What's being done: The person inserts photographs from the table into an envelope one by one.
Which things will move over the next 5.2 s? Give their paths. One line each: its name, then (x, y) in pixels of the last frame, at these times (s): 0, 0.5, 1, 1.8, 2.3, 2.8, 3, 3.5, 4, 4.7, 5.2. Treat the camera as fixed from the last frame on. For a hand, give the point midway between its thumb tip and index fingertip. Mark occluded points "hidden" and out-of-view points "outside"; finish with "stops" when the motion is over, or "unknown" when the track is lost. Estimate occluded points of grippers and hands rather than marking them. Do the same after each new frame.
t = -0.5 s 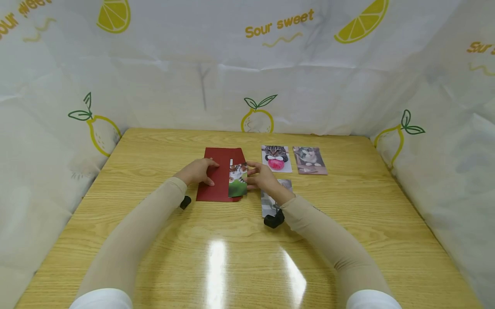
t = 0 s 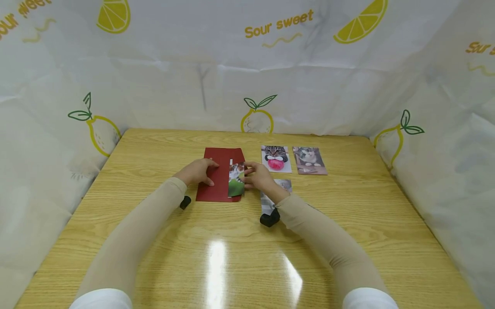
right hand: (247, 171) (244, 171) (241, 172) (238, 174) (236, 176) (236, 177) (236, 177) (236, 177) (238, 173) (282, 162) (298, 171)

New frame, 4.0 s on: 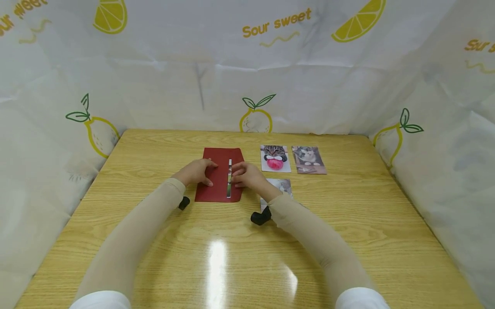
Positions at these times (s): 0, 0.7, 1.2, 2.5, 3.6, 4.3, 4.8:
light gray photo of cat with chair: (281, 187) (281, 187) (281, 187) (281, 187) (275, 197) (277, 185) (271, 176)
right hand: (237, 173) (281, 162) (297, 171) (294, 184) (295, 183) (302, 171) (299, 163)

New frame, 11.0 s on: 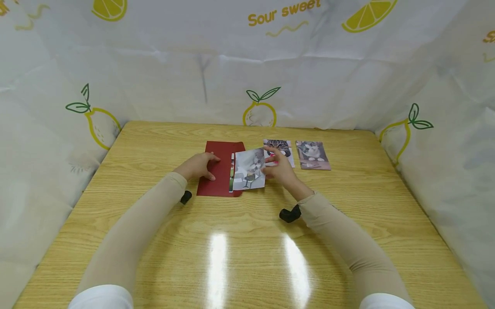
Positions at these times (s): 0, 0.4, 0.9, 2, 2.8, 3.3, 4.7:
light gray photo of cat with chair: (249, 169) (248, 171) (247, 172) (243, 174) (240, 172) stops
right hand: (268, 158) (267, 160) (266, 161) (256, 163) (251, 163) (249, 164) (244, 168)

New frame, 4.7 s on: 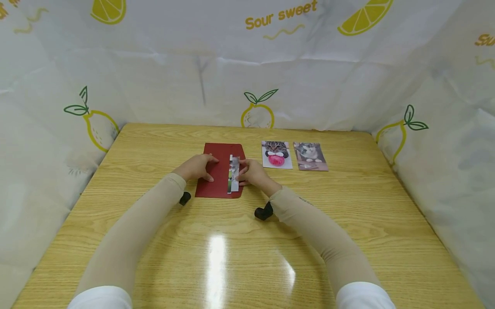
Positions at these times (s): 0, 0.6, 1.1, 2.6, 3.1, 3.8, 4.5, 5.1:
right hand: (242, 170) (242, 169) (242, 170) (238, 171) (237, 171) (237, 171) (237, 171) (265, 146)

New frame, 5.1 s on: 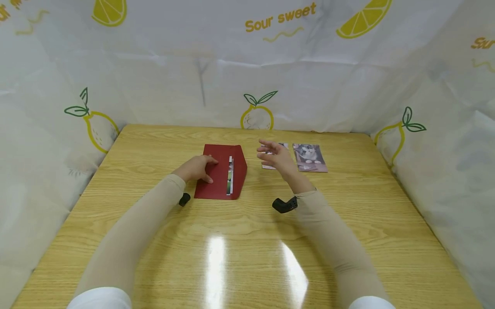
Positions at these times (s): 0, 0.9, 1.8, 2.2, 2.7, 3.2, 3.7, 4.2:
mauve photo of gray and white cat: (309, 157) (309, 157) (309, 158) (309, 157) (311, 156) (316, 155) (289, 148) (257, 161)
right hand: (264, 147) (328, 148) (328, 163) (328, 164) (330, 163) (334, 157) (309, 154) (277, 166)

